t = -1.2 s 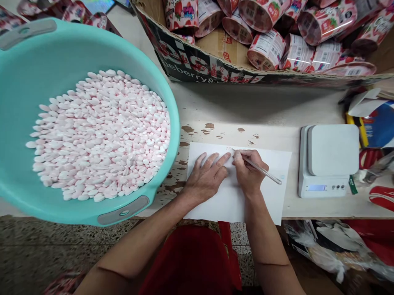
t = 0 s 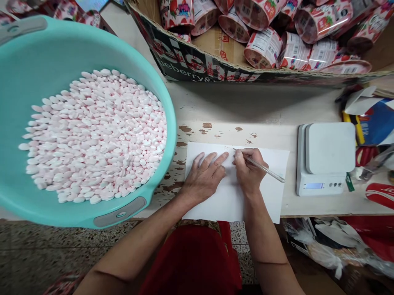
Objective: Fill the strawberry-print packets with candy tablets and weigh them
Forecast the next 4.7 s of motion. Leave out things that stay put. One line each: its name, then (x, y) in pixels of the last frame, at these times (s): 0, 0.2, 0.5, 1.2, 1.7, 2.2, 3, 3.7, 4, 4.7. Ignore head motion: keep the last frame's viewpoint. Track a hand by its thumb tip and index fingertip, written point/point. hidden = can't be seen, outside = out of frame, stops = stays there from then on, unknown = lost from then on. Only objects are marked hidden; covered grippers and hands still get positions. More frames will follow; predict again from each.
slim silver pen: (261, 166) (260, 167) (259, 165) (261, 166) (260, 167) (263, 167) outside (234, 223) (234, 218) (227, 218)
left hand: (223, 173)/(221, 171) (222, 173)/(221, 172) (223, 173)/(222, 170) (223, 173)/(221, 171) (222, 173)/(222, 171) (222, 173)/(222, 171) (221, 186)/(217, 181) (240, 225)/(234, 215) (236, 221)/(234, 214) (226, 222)/(225, 217)
right hand: (239, 151)/(239, 155) (238, 152)/(239, 156) (238, 151)/(238, 154) (238, 151)/(239, 155) (239, 152)/(238, 156) (240, 152)/(241, 156) (285, 265)/(279, 251) (236, 226)/(230, 218) (236, 222)/(232, 216) (230, 221)/(226, 216)

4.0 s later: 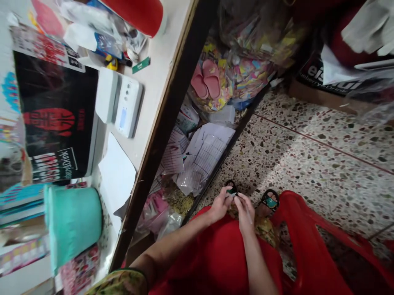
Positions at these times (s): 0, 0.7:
slim silver pen: (234, 194) (225, 202)
left hand: (234, 197)/(232, 190) (225, 208)/(225, 202)
right hand: (237, 198)/(238, 194) (223, 203)/(227, 200)

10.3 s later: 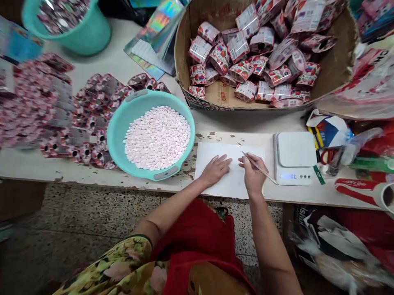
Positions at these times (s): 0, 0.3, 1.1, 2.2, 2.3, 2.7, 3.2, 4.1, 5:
slim silver pen: (259, 167) (242, 151) (242, 154) (244, 155) (244, 154) (245, 154) (248, 153) (240, 164) (222, 160)
left hand: (229, 170)/(228, 170) (225, 168)/(226, 169) (220, 161)/(221, 163) (220, 161)/(221, 163) (220, 161)/(221, 163) (219, 161)/(222, 162) (224, 164)/(226, 165) (206, 169)/(207, 170) (204, 169)/(206, 169)
right hand: (245, 156)/(247, 153) (230, 145)/(232, 145) (228, 146)/(230, 148) (231, 147)/(232, 149) (231, 147)/(232, 149) (231, 147)/(232, 149) (236, 145)/(237, 147) (226, 156)/(228, 154) (210, 155)/(211, 156)

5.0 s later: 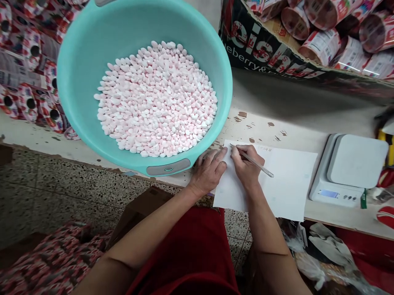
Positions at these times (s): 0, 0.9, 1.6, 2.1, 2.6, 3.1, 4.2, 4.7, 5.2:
slim silver pen: (252, 161) (251, 161) (251, 161) (254, 161) (255, 161) (258, 161) (256, 161) (257, 161) (262, 161)
right hand: (235, 149)/(236, 150) (235, 148)/(233, 151) (235, 149)/(234, 151) (237, 149)/(236, 151) (238, 149)/(236, 151) (240, 149)/(239, 151) (240, 149)/(238, 152) (240, 150)/(240, 153) (243, 150)/(245, 147)

